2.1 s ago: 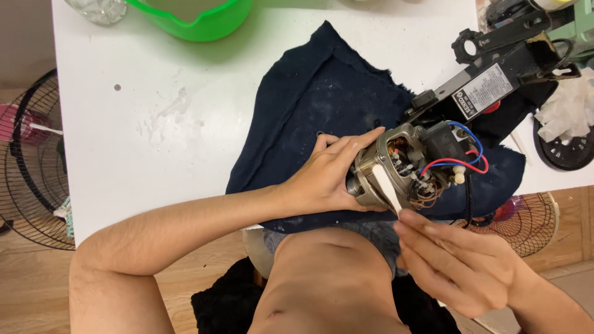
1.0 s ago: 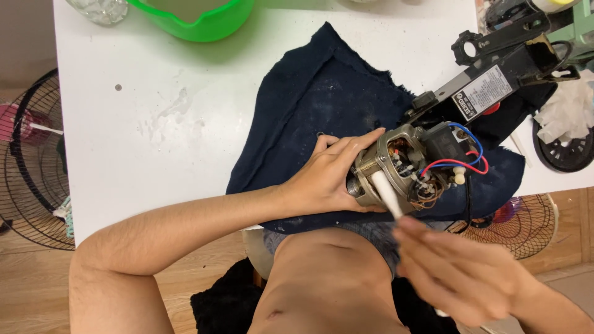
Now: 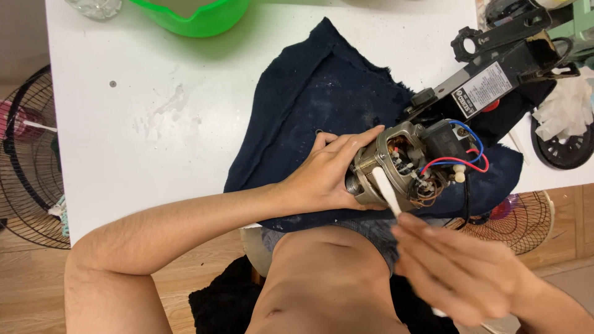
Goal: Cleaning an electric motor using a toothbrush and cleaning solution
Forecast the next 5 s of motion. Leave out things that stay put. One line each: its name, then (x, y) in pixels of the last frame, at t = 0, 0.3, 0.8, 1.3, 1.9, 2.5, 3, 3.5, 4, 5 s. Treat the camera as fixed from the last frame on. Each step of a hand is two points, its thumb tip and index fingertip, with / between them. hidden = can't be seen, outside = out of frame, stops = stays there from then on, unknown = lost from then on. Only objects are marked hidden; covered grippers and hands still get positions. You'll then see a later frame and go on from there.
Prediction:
white toothbrush: (395, 209) (383, 213) (392, 209) (390, 211) (392, 211) (393, 211) (383, 211) (398, 210) (380, 210) (376, 205)
right hand: (395, 275)/(391, 248) (395, 275)/(394, 248) (384, 271)/(392, 248) (392, 270)/(396, 248) (392, 268)/(397, 248) (396, 272)/(396, 247) (387, 270)/(390, 249) (393, 271)/(396, 250) (384, 268)/(390, 247) (383, 261)/(385, 239)

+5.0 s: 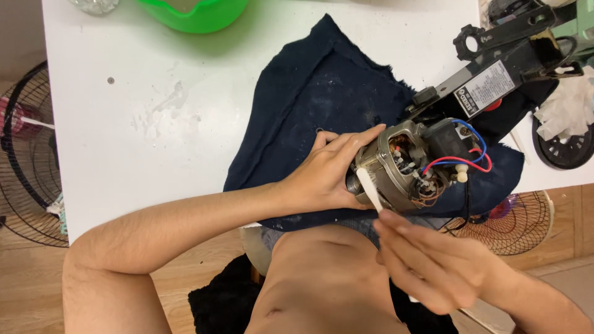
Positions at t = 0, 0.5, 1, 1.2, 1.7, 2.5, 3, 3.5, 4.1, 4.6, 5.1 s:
white toothbrush: (378, 206) (394, 202) (377, 204) (377, 203) (397, 198) (397, 199) (378, 206) (398, 198) (399, 200) (378, 205) (405, 208)
right hand: (384, 263)/(387, 240) (391, 262)/(391, 239) (385, 263)/(387, 238) (385, 262)/(385, 239) (392, 268)/(388, 236) (395, 269)/(392, 244) (393, 271)/(393, 244) (395, 269)/(389, 241) (396, 273)/(391, 242) (392, 270)/(388, 242) (411, 278)/(404, 249)

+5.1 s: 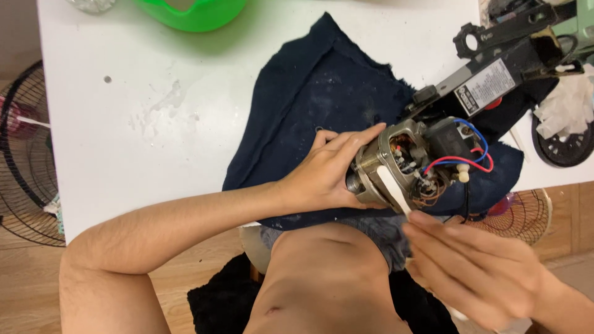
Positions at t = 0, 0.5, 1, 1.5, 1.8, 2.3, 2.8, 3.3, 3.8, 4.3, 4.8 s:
white toothbrush: (405, 207) (405, 224) (419, 236) (410, 219) (421, 234) (423, 235) (406, 220) (394, 206) (419, 237) (411, 227) (387, 197)
electric fan motor with black bracket: (419, 157) (418, 159) (416, 158) (415, 159) (414, 158) (414, 159) (409, 159) (406, 158) stops
right hand: (411, 277)/(404, 248) (427, 291)/(422, 262) (427, 288)/(431, 269) (415, 274)/(416, 250) (419, 288)/(421, 264) (428, 291)/(427, 262) (411, 272)/(418, 253) (410, 270)/(406, 242) (443, 295)/(429, 268) (434, 286)/(427, 262) (410, 265)/(401, 231)

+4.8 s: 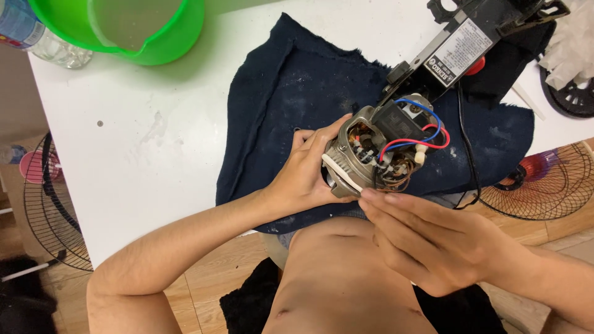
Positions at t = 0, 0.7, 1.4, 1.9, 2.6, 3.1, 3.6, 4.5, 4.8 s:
white toothbrush: (356, 190) (357, 186) (369, 196) (359, 186) (358, 185) (384, 205) (409, 226) (367, 195) (389, 214)
right hand: (384, 257)/(377, 222) (378, 245)/(377, 225) (390, 256)/(389, 235) (376, 244)/(376, 219) (379, 251)/(375, 220) (391, 259)/(395, 242) (414, 276)/(413, 258) (376, 250)/(374, 229) (404, 265)/(402, 248)

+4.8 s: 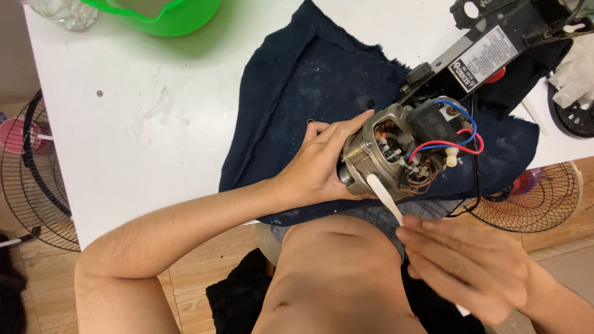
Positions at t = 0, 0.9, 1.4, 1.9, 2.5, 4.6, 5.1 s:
white toothbrush: (398, 215) (382, 205) (431, 241) (455, 248) (504, 215) hidden hidden
electric fan motor with black bracket: (407, 145) (401, 142) (416, 156) (407, 152) (399, 140) (408, 133) (411, 132)
left hand: (376, 198)/(368, 114) (374, 198)/(366, 116) (380, 199)/(375, 122) (376, 198)/(372, 119) (372, 193)/(365, 116) (371, 191)/(363, 102) (375, 187)/(369, 102)
right hand: (411, 267)/(410, 250) (397, 257)/(397, 240) (449, 300)/(447, 273) (510, 299)/(482, 268) (568, 228)/(513, 216) outside unknown

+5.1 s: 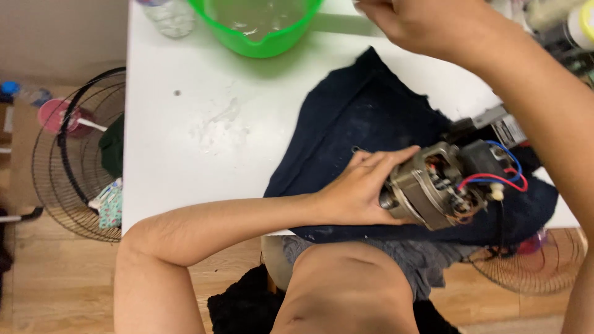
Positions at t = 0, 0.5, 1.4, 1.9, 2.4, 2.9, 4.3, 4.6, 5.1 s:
white toothbrush: hidden hidden (438, 242) (443, 230) (427, 231) (427, 228) (428, 234) (448, 236) (425, 231)

